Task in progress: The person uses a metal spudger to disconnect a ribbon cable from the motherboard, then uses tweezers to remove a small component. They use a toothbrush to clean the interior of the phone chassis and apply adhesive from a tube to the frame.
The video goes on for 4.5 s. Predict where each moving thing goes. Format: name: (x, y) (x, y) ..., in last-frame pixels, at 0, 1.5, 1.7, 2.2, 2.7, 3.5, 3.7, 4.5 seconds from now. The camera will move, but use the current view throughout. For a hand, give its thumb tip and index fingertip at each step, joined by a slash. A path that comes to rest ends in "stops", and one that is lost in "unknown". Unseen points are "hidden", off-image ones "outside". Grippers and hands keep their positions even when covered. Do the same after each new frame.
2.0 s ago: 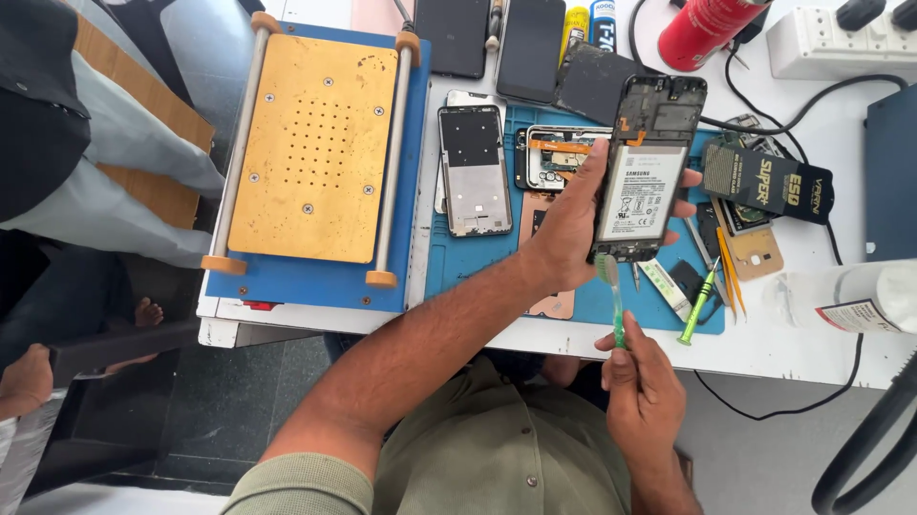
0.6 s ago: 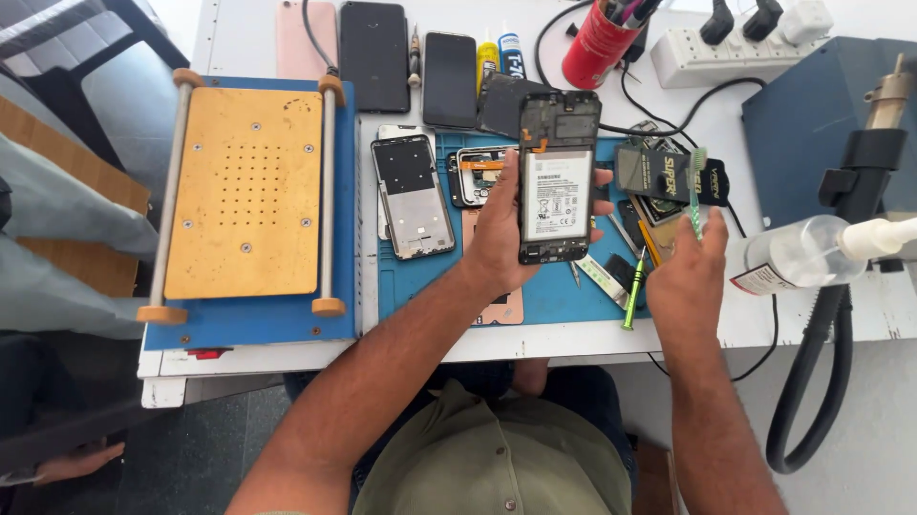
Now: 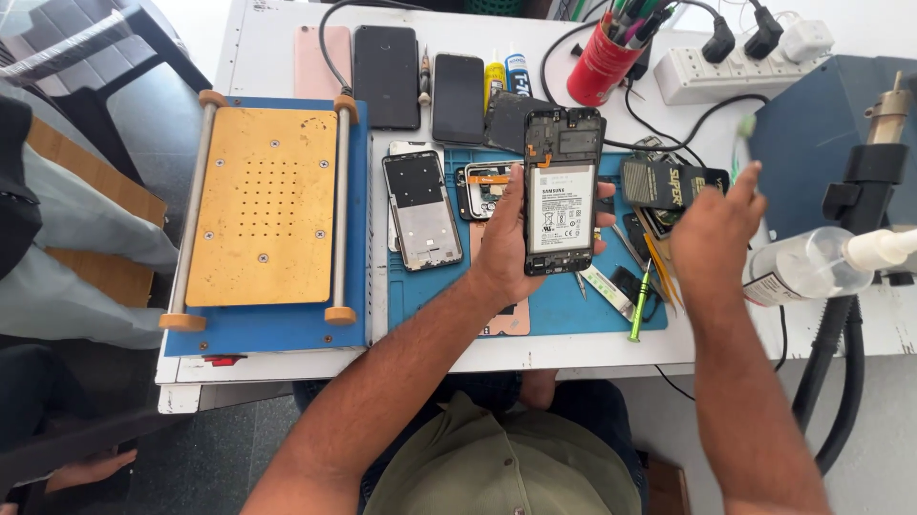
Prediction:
black phone chassis with Samsung battery: (562, 190) (567, 182) (576, 192) (625, 204) (632, 227) (632, 231) (628, 226) (571, 186)
green toothbrush: (742, 157) (734, 204) stops
left hand: (513, 166)/(585, 166) (522, 161)/(588, 159) (559, 178)/(574, 152) (587, 199)/(602, 165) (609, 234)/(614, 188) (608, 241)/(614, 196) (605, 234)/(611, 189) (550, 183)/(550, 149)
right hand: (703, 202)/(704, 201) (581, 275)/(612, 217) (558, 282)/(594, 222) (638, 264)/(637, 228) (644, 254)/(633, 241) (644, 255)/(635, 245) (647, 260)/(633, 242) (672, 272)/(660, 273)

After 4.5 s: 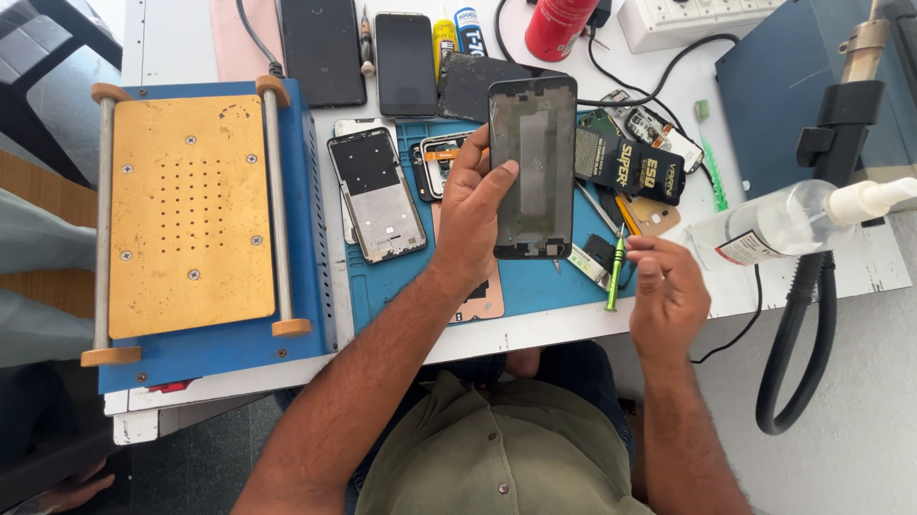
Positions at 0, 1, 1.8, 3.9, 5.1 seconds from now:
black phone chassis with Samsung battery: (533, 169) (557, 186) (557, 194) (557, 163) (557, 164)
left hand: (510, 168)/(508, 129) (552, 164)/(556, 126) (561, 170)/(566, 133) (525, 90)/(534, 64) (561, 132)/(564, 101)
right hand: (646, 256)/(634, 254) (652, 246)/(646, 239) (656, 247)/(650, 238) unknown

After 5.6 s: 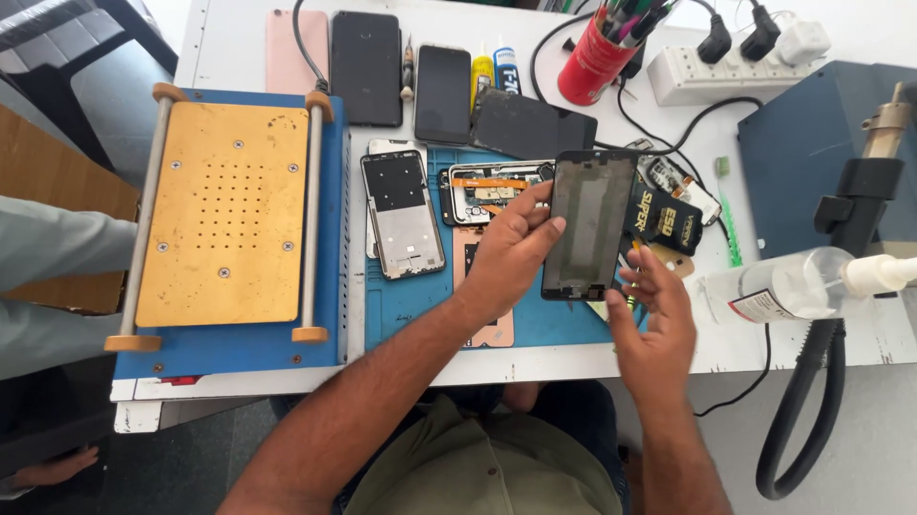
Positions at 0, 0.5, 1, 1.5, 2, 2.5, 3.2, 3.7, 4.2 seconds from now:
black phone chassis with Samsung battery: (587, 226) (626, 240) (634, 275) (500, 277) (512, 274) stops
blue T-7000 adhesive tube: (506, 70) (506, 70) (506, 70) (506, 70) (506, 70) (510, 36) (507, 420) (492, 427) (547, 344)
left hand: (558, 221)/(567, 187) (547, 208)/(560, 175) (512, 305)/(515, 294) (383, 461)/(393, 434) (331, 473)/(336, 451) (303, 482)/(309, 458) outside/(333, 471) (337, 477)/(356, 437) (446, 398)/(449, 381)
right hand: (605, 296)/(643, 251) (610, 297)/(605, 233) (658, 323)/(621, 259) (512, 323)/(500, 261) (478, 35)/(489, 13) outside (448, 446)/(430, 400) (453, 486)/(443, 425) (585, 389)/(568, 352)

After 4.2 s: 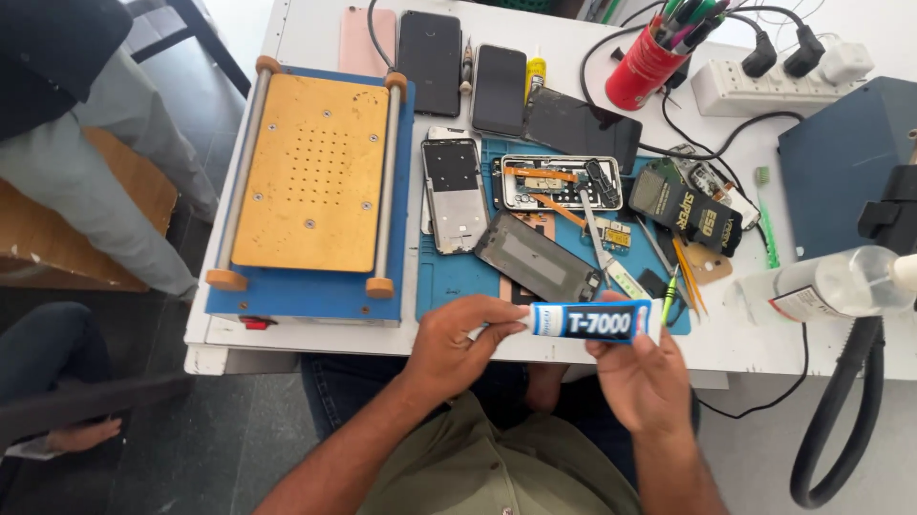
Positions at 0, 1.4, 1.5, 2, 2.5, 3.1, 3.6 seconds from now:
blue T-7000 adhesive tube: (587, 320) (597, 311) (604, 309) (664, 206) (649, 194) stops
left hand: (515, 328)/(520, 311) (558, 275)/(559, 259) (570, 272)/(568, 258) (634, 234)/(619, 194) (630, 215)/(623, 195) (629, 218)/(615, 189) (626, 223)/(614, 191)
right hand: (642, 332)/(625, 302) (676, 285)/(621, 264) (681, 280)/(625, 264) (756, 188)/(693, 194) (757, 157)/(682, 178) (742, 161)/(670, 182) (747, 163)/(676, 182)

